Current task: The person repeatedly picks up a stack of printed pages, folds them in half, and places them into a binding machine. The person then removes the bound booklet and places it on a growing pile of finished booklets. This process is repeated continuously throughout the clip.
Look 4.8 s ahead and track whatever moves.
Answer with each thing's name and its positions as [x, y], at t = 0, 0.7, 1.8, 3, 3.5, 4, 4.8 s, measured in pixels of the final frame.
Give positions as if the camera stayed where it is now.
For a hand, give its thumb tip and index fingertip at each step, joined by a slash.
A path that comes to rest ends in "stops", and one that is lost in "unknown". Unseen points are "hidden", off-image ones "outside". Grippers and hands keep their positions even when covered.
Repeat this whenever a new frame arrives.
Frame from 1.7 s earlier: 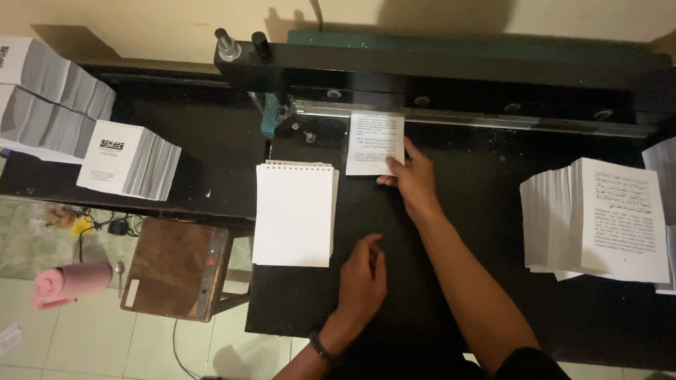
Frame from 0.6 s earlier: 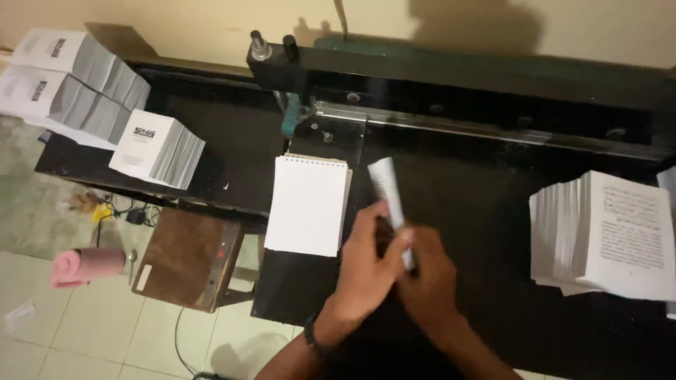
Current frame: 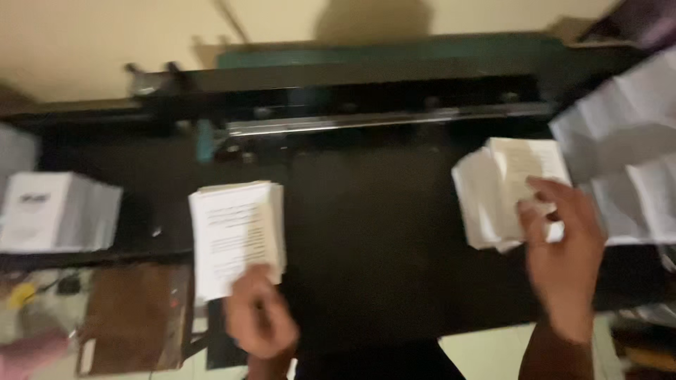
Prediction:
bundle of printed pages: [530, 182] [534, 187] [396, 255] [319, 160] [316, 152] [316, 152] [335, 214]
left hand: [264, 281]/[264, 269] [355, 276]/[366, 266] [375, 257]/[373, 255] [328, 257]/[321, 237] [333, 264]/[330, 245] [334, 265]/[333, 249] [320, 241]/[316, 221]
right hand: [530, 211]/[525, 185] [561, 201]/[580, 202] [382, 259]/[399, 252] [331, 178]/[338, 152] [327, 163]/[336, 140] [328, 163]/[334, 141] [332, 284]/[332, 245]

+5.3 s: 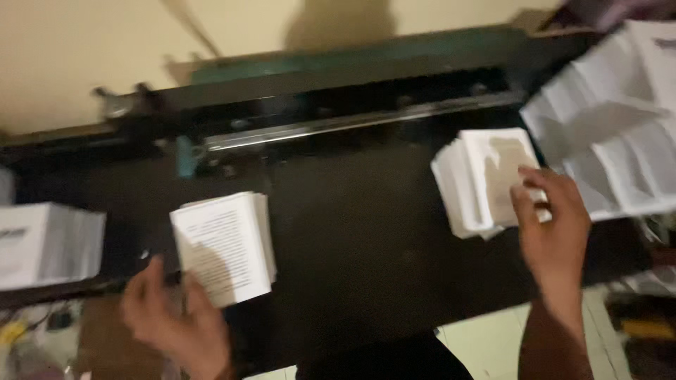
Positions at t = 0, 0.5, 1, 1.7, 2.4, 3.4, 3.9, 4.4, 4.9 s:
bundle of printed pages: [503, 175] [500, 174] [490, 179] [365, 242] [352, 240] [295, 158] [295, 160] [320, 198] [214, 249]
left hand: [187, 276]/[156, 261] [332, 280]/[342, 270] [347, 268]/[354, 255] [349, 247]/[342, 243] [335, 251]/[334, 242] [320, 266]/[316, 246] [322, 268]/[318, 249] [328, 245]/[314, 220] [181, 274]/[167, 253]
right hand: [521, 191]/[520, 171] [531, 180]/[543, 179] [522, 193]/[535, 192] [356, 250]/[368, 240] [369, 261]/[369, 252] [307, 170]/[317, 147] [310, 172]/[315, 147] [338, 222]/[341, 199] [395, 257]/[387, 230]

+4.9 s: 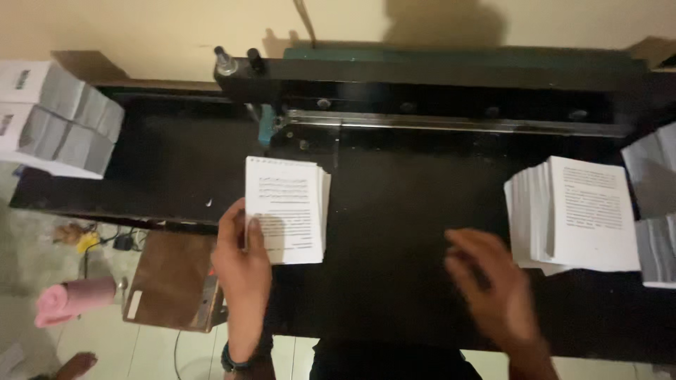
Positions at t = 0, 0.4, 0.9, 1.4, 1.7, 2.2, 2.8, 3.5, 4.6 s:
bundle of printed pages: [594, 213] [594, 213] [591, 208] [468, 231] [420, 241] [424, 252] [399, 216] [366, 149] [375, 208]
left hand: [252, 224]/[244, 203] [366, 275]/[376, 268] [382, 267]/[392, 261] [416, 260]/[408, 217] [389, 243]/[391, 240] [402, 254]/[402, 251] [366, 243]/[347, 219] [367, 257]/[373, 245] [369, 237]/[366, 219]
right hand: [452, 265]/[450, 235] [618, 232]/[633, 224] [618, 229]/[637, 232] [509, 251]/[520, 252] [430, 258]/[446, 240] [410, 257]/[424, 251] [416, 240]/[434, 215] [376, 163]/[385, 142] [378, 275]/[373, 244]

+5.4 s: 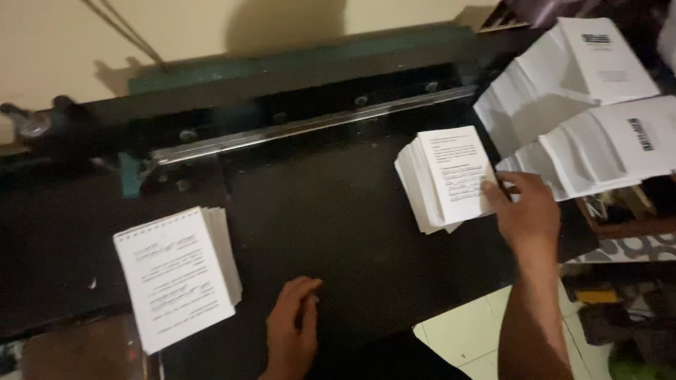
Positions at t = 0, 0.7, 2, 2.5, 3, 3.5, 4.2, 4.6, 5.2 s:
bundle of printed pages: [459, 173] [436, 176] [315, 252] [278, 182] [257, 165] [258, 166] [200, 282] [179, 273] [179, 273]
left hand: [312, 298]/[319, 282] [325, 279]/[327, 258] [301, 256]/[298, 247] [284, 273]/[268, 250] [289, 277]/[281, 255] [288, 279]/[292, 261] [175, 311]/[143, 295] [246, 353]/[247, 337] [310, 288]/[316, 274]
right hand: [488, 186]/[498, 177] [473, 195]/[487, 191] [339, 278]/[350, 231] [291, 197]/[298, 165] [269, 176]/[268, 154] [268, 177]/[272, 154] [323, 312]/[312, 274] [470, 186]/[470, 170] [487, 183]/[500, 177]

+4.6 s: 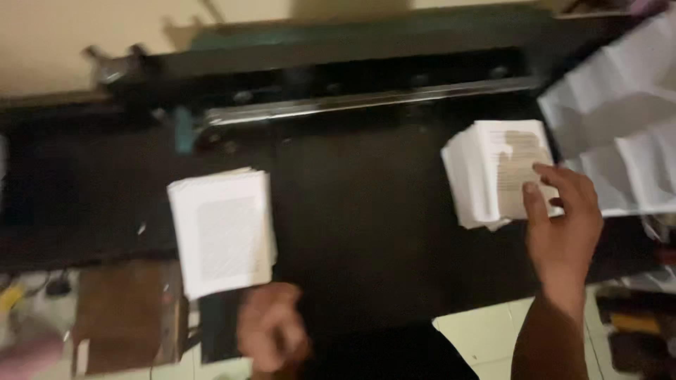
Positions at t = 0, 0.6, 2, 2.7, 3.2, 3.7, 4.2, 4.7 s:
bundle of printed pages: [515, 169] [520, 170] [365, 275] [386, 232] [384, 241] [386, 239] [361, 208] [307, 144]
left hand: [282, 315]/[284, 301] [345, 267]/[352, 254] [337, 259]/[336, 253] [361, 244]/[362, 235] [362, 246]/[356, 244] [357, 242]/[358, 241] [320, 241]/[299, 222] [322, 245]/[318, 229]
right hand: [533, 186]/[534, 169] [548, 186]/[564, 182] [556, 189]/[573, 184] [394, 249]/[401, 225] [378, 247]/[396, 238] [373, 245]/[382, 237] [378, 228]/[386, 198] [320, 163]/[331, 137]

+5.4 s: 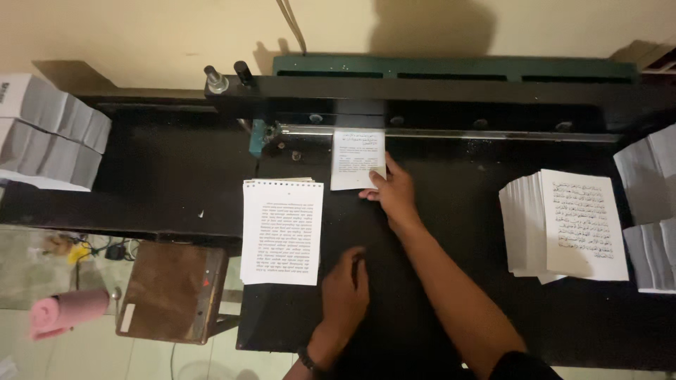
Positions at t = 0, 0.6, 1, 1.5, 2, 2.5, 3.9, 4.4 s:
bundle of printed pages: [358, 159] [399, 237] [288, 235] stops
bundle of printed pages: [583, 225] [583, 225] [583, 225] [575, 224] [587, 218] [418, 264] [421, 288] [422, 289]
left hand: [362, 263]/[363, 249] [378, 274]/[382, 261] [259, 233]/[237, 208] [394, 285]/[403, 272] [403, 284]/[411, 277] [395, 269]/[394, 259] [412, 279]/[411, 256] [416, 277]/[415, 253]
right hand: [372, 174]/[379, 151] [392, 307]/[390, 282] [492, 271]/[493, 251] [609, 247]/[625, 249] [625, 248]/[647, 254] [427, 280]/[449, 260] [463, 294]/[445, 287] [469, 294]/[447, 290]

